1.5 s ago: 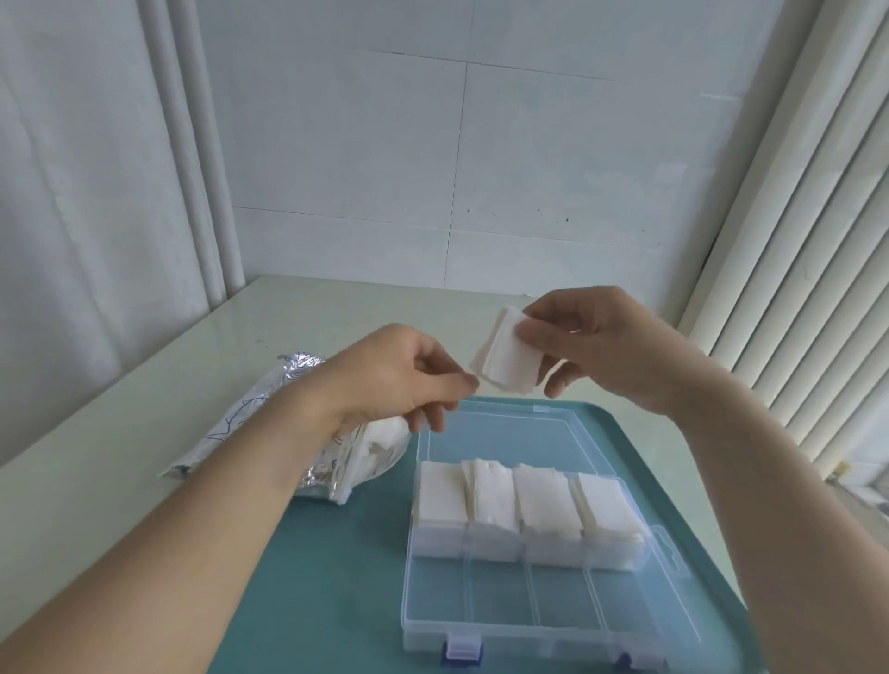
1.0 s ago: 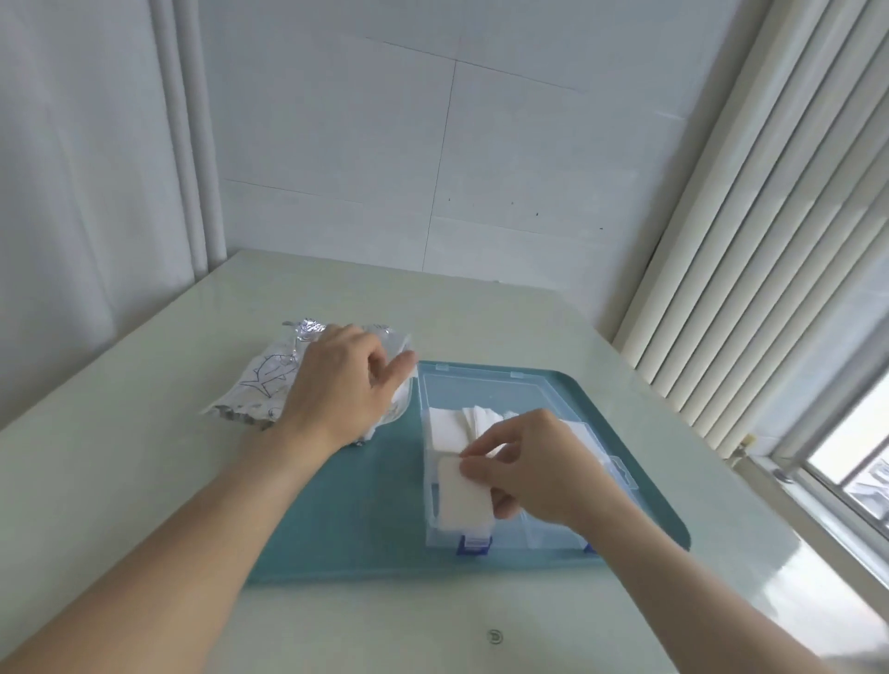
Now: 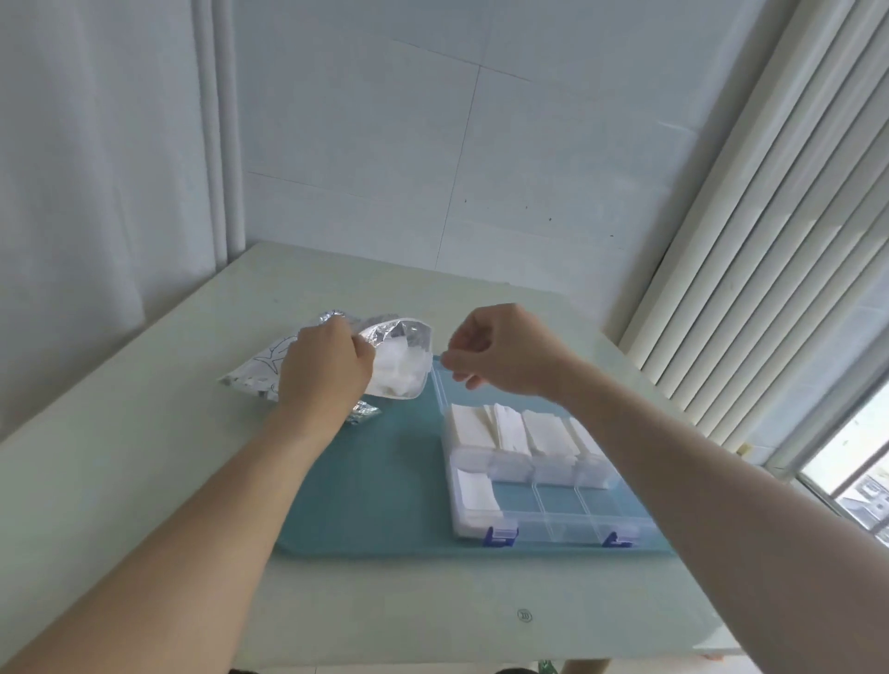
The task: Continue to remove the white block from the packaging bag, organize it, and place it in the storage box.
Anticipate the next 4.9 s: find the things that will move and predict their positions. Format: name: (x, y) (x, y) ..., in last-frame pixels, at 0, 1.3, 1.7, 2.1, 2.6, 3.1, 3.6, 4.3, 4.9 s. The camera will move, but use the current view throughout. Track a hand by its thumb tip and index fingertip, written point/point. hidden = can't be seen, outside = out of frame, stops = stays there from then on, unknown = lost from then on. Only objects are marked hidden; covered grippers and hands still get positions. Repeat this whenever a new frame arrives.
thick bunch of white pads: (396, 364) (393, 373) (396, 370) (405, 369) (405, 367) (414, 368) (413, 369) (428, 366) (428, 370)
left hand: (349, 339)/(345, 355) (334, 322)/(324, 351) (331, 322)/(324, 353) (333, 321)/(325, 355) (335, 321)/(330, 354) (336, 322)/(330, 356) (357, 326)/(341, 333) (387, 360)/(382, 376) (393, 359)/(404, 354)
right hand: (453, 361)/(464, 360) (378, 349)/(386, 358) (392, 351)/(404, 337) (403, 373)/(420, 355) (428, 335)/(409, 337) (409, 368)/(425, 357) (429, 363)/(432, 358) (438, 351)/(436, 352) (417, 357)/(425, 356)

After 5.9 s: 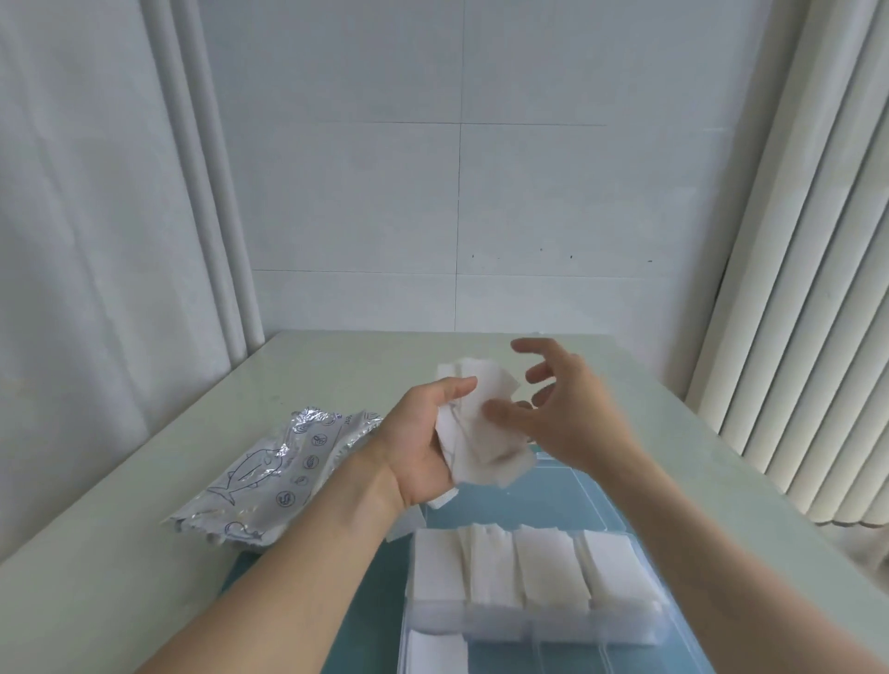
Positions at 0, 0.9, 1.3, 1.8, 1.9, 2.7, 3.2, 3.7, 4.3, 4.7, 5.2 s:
thick bunch of white pads: (481, 424) (476, 434) (472, 428) (472, 425) (471, 426) (479, 445) (472, 432) (477, 452) (462, 432) (479, 422) (482, 416)
left hand: (479, 387)/(516, 397) (485, 403)/(515, 421) (481, 404)/(500, 412) (480, 392)/(497, 404) (481, 394)/(497, 406) (505, 416)/(520, 434) (493, 400)/(510, 417) (506, 439)/(523, 450) (483, 418)/(488, 398) (475, 389)/(501, 397) (490, 430)/(501, 399)
right hand: (488, 400)/(506, 360) (519, 405)/(521, 403) (525, 375)/(522, 373) (512, 380)/(519, 389) (522, 383)/(525, 385) (513, 405)/(523, 390) (506, 389)/(500, 391) (499, 389)/(493, 402) (521, 365)/(523, 386) (502, 399)/(502, 396) (495, 394)/(508, 380)

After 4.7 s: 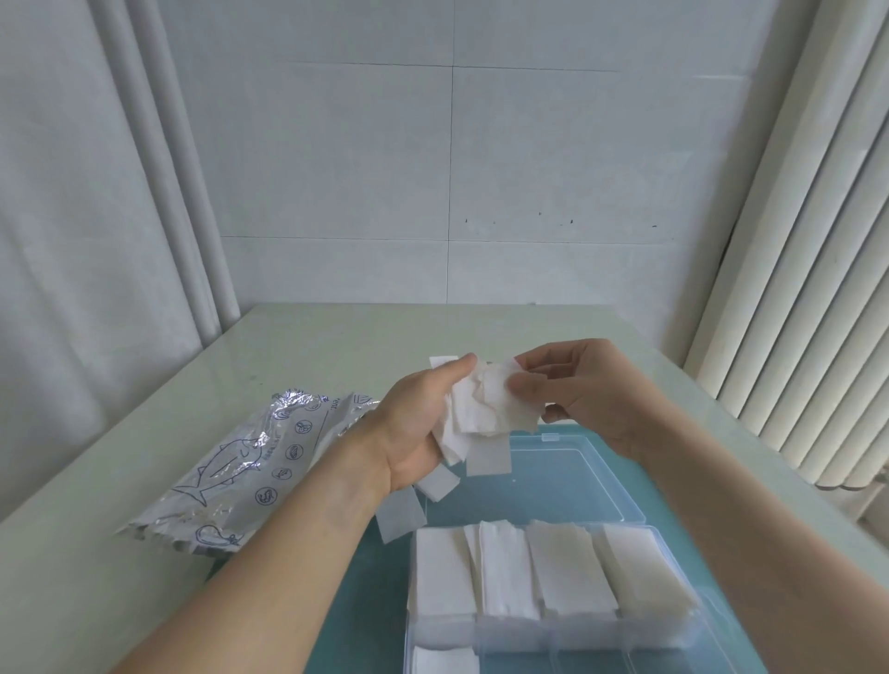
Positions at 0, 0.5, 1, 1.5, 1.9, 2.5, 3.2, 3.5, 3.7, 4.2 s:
thick bunch of white pads: (482, 407) (486, 401) (470, 391) (489, 381) (486, 392) (497, 395) (504, 385) (507, 388) (506, 394) (503, 395)
left hand: (477, 370)/(507, 379) (496, 415)/(507, 381) (470, 391)/(473, 369) (458, 368)/(479, 356) (473, 392)/(488, 383) (492, 407)/(532, 384) (471, 375)/(503, 378) (470, 381)/(503, 377) (481, 411)/(507, 385) (486, 364)/(521, 402)
right hand: (508, 381)/(507, 378) (501, 375)/(514, 359) (534, 335)/(531, 336) (505, 370)/(505, 369) (537, 350)/(534, 346) (498, 379)/(491, 380) (526, 382)/(510, 376) (515, 383)/(509, 386) (507, 395)/(512, 387) (506, 389)/(514, 379)

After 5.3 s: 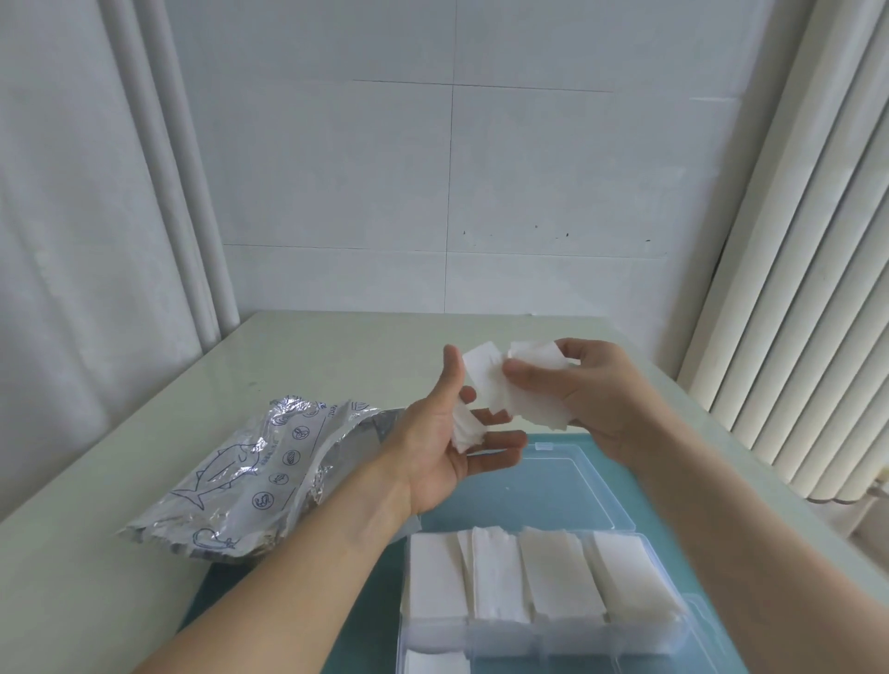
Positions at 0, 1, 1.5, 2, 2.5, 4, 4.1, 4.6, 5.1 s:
thick bunch of white pads: (511, 386) (493, 407) (475, 410) (479, 394) (474, 394) (474, 399) (472, 402) (469, 395) (463, 383)
left hand: (457, 345)/(493, 395) (464, 346)/(524, 383) (478, 352)/(511, 393) (493, 383)/(503, 382) (494, 400)/(497, 384) (482, 390)/(489, 390) (485, 382)/(502, 384) (484, 387)/(488, 379) (481, 374)/(486, 366)
right hand: (506, 366)/(518, 367) (482, 386)/(496, 381) (475, 410)/(490, 380) (505, 368)/(511, 387) (518, 367)/(520, 369) (513, 382)/(518, 376) (505, 387)/(510, 385) (525, 351)/(539, 357) (498, 363)/(523, 438)

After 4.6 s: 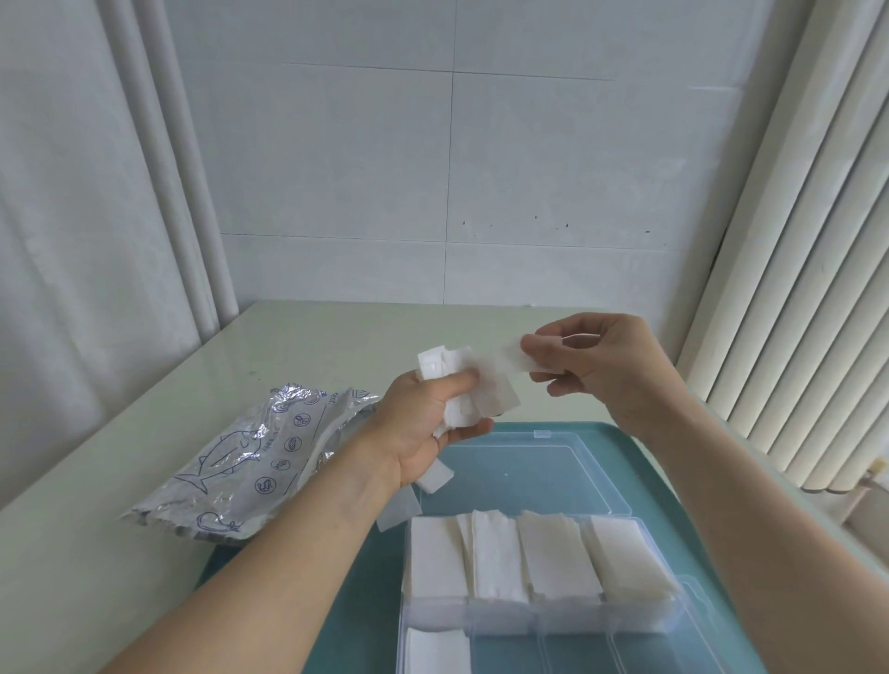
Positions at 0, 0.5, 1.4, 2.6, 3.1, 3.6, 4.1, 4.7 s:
thick bunch of white pads: (468, 382) (463, 370) (484, 382) (471, 390) (475, 398) (473, 403) (483, 402) (466, 411)
left hand: (483, 374)/(487, 366) (481, 361)/(485, 353) (492, 362)/(521, 373) (483, 345)/(524, 368) (509, 388)/(528, 392) (518, 401)/(531, 396) (512, 380)/(533, 415) (512, 382)/(521, 379)
right hand: (524, 338)/(538, 345) (497, 350)/(521, 424) (504, 361)/(513, 367) (470, 376)/(489, 378) (466, 452)/(453, 347) (464, 485)/(451, 322) (462, 464)/(451, 355) (457, 483)/(451, 371)

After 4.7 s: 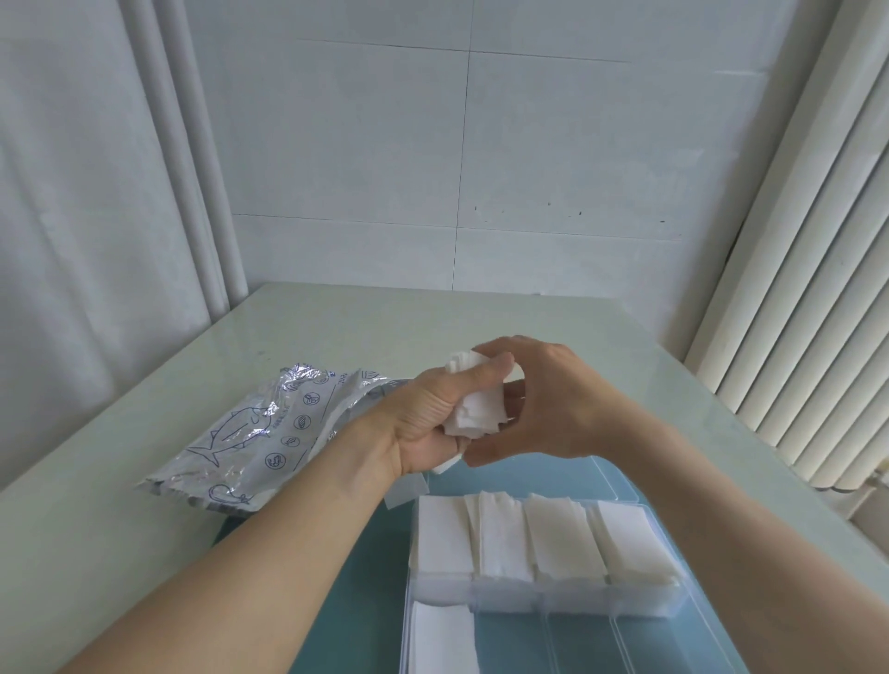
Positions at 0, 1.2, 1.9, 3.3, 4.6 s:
thick bunch of white pads: (476, 393) (484, 381) (489, 384) (490, 376) (494, 377)
left hand: (524, 365)/(532, 364) (507, 345)/(528, 369) (533, 396)/(543, 393) (470, 323)/(521, 359) (536, 377)/(547, 370)
right hand: (465, 464)/(462, 354) (458, 441)/(458, 344) (477, 447)/(462, 345) (483, 402)/(482, 322) (483, 423)/(468, 333)

